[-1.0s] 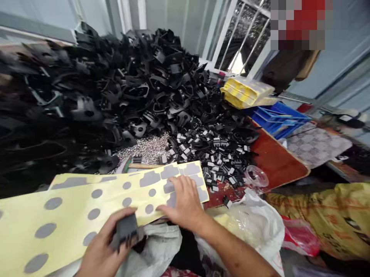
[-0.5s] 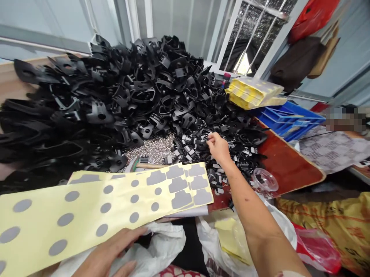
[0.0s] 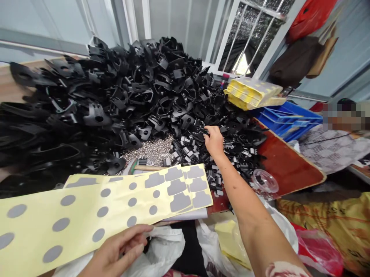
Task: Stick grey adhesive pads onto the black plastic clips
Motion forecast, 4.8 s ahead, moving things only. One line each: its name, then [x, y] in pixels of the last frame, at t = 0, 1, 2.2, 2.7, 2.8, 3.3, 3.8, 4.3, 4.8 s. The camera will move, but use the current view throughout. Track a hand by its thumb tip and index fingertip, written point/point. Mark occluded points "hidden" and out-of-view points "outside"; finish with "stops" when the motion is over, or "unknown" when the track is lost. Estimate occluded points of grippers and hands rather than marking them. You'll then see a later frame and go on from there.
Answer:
black plastic clip: [205, 132] [131, 183] [136, 193] [136, 201] [127, 212] hidden hidden hidden hidden
black plastic clip: hidden hidden hidden hidden hidden [190, 139] [174, 179] [181, 178] [182, 178]
grey adhesive pad: [154, 180] [154, 180] [143, 203] [143, 211] [137, 222] hidden hidden hidden hidden
left hand: [143, 241]/[152, 230] [137, 181]/[130, 173] [127, 185]/[139, 179] [142, 202]/[135, 190] [135, 215]/[132, 201] [126, 255]/[138, 229] [179, 174]/[172, 166] [187, 179]/[180, 168] [188, 178]/[182, 167]
right hand: [205, 137]/[202, 129] [167, 182]/[159, 179] [155, 194]/[154, 196] [148, 208]/[146, 191] [154, 202]/[160, 179] [192, 142]/[189, 140] [192, 195]/[190, 190] [191, 200]/[190, 194] [189, 233]/[190, 228]

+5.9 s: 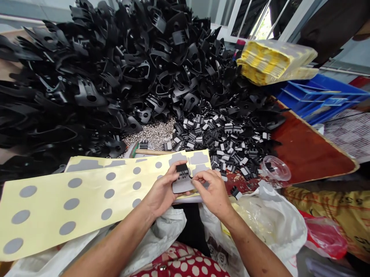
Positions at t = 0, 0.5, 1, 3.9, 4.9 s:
black plastic clip: [183, 175] [176, 178] [181, 176] hidden hidden
black plastic clip: hidden hidden hidden [210, 110] [164, 153]
left hand: [182, 175]/[185, 163] [185, 180]/[176, 170] [184, 185]/[180, 171] [146, 186]/[147, 176] [163, 155]/[156, 137]
right hand: [195, 180]/[194, 184] [190, 185]/[191, 171] [194, 183]/[189, 182] [207, 116]/[205, 115] [177, 153]/[172, 154]

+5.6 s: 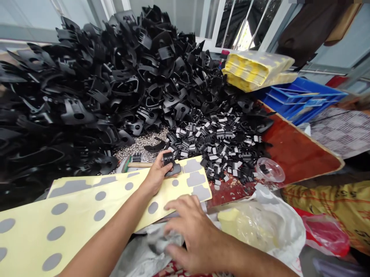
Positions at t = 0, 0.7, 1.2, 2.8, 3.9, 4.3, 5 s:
black plastic clip: [171, 164] [162, 184] [163, 184] hidden hidden hidden hidden
black plastic clip: hidden hidden hidden [147, 226] [145, 202] [145, 194] [138, 198]
grey adhesive pad: [162, 241] [164, 196] [163, 196] hidden hidden hidden hidden
grey adhesive pad: hidden hidden hidden hidden [163, 171] [149, 206] [141, 208]
left hand: [176, 164]/[170, 152] [155, 174]/[165, 170] [156, 180]/[163, 171] [149, 217]/[156, 187] unknown
right hand: [170, 235]/[170, 226] [180, 186]/[179, 191] [180, 186]/[177, 191] [148, 204]/[136, 205] [173, 179]/[170, 175] [163, 196]/[162, 198] [156, 195]/[155, 200]

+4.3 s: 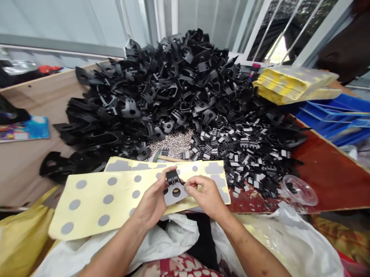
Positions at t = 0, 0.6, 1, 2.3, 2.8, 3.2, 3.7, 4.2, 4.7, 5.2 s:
black plastic clip: [173, 182] [168, 184] [167, 183] [150, 240] hidden hidden hidden hidden hidden hidden
black plastic clip: hidden hidden hidden hidden hidden hidden hidden hidden [188, 134] [167, 181]
yellow backing sheet with grey dots: [127, 197] [127, 197] [127, 197] [124, 199] [161, 228] [206, 264] [248, 244] [246, 233] stops
left hand: [165, 175]/[172, 168] [162, 181]/[169, 171] [160, 181]/[168, 171] [142, 243]/[160, 228] unknown
right hand: [187, 188]/[186, 190] [182, 186]/[180, 190] [182, 187]/[180, 191] [165, 206]/[158, 196] unknown

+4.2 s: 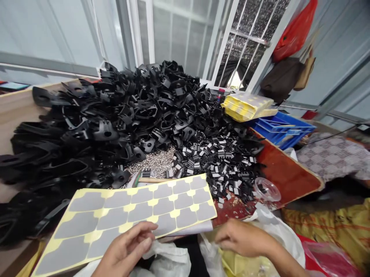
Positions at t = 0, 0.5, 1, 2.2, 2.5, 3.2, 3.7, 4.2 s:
black plastic clip: hidden [172, 151] [155, 205] [159, 208] [158, 208] [159, 209] [129, 274] hidden
right hand: [224, 241]/[224, 248] [172, 154]/[171, 150] [160, 185]/[147, 185] [178, 209]/[178, 205] [172, 209]/[173, 207] [171, 217]/[169, 210] [152, 185]/[149, 188] [132, 181]/[129, 177]

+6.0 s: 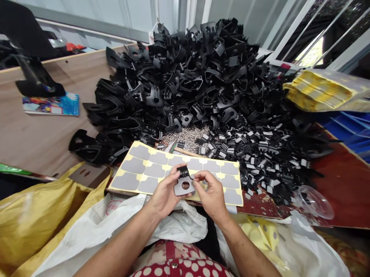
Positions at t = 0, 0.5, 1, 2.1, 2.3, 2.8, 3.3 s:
black plastic clip: hidden hidden hidden [180, 140] [175, 178] [172, 215] [182, 168]
left hand: [182, 172]/[185, 166] [182, 177]/[185, 167] [187, 181]/[181, 171] [161, 183]/[161, 167] [168, 184]/[172, 160] [172, 212]/[190, 183] [188, 167]/[186, 159]
right hand: [196, 182]/[195, 178] [196, 182]/[196, 179] [192, 187]/[192, 176] [179, 145]/[179, 144] [188, 177]/[184, 180] [183, 201]/[181, 200] [185, 202]/[179, 203]

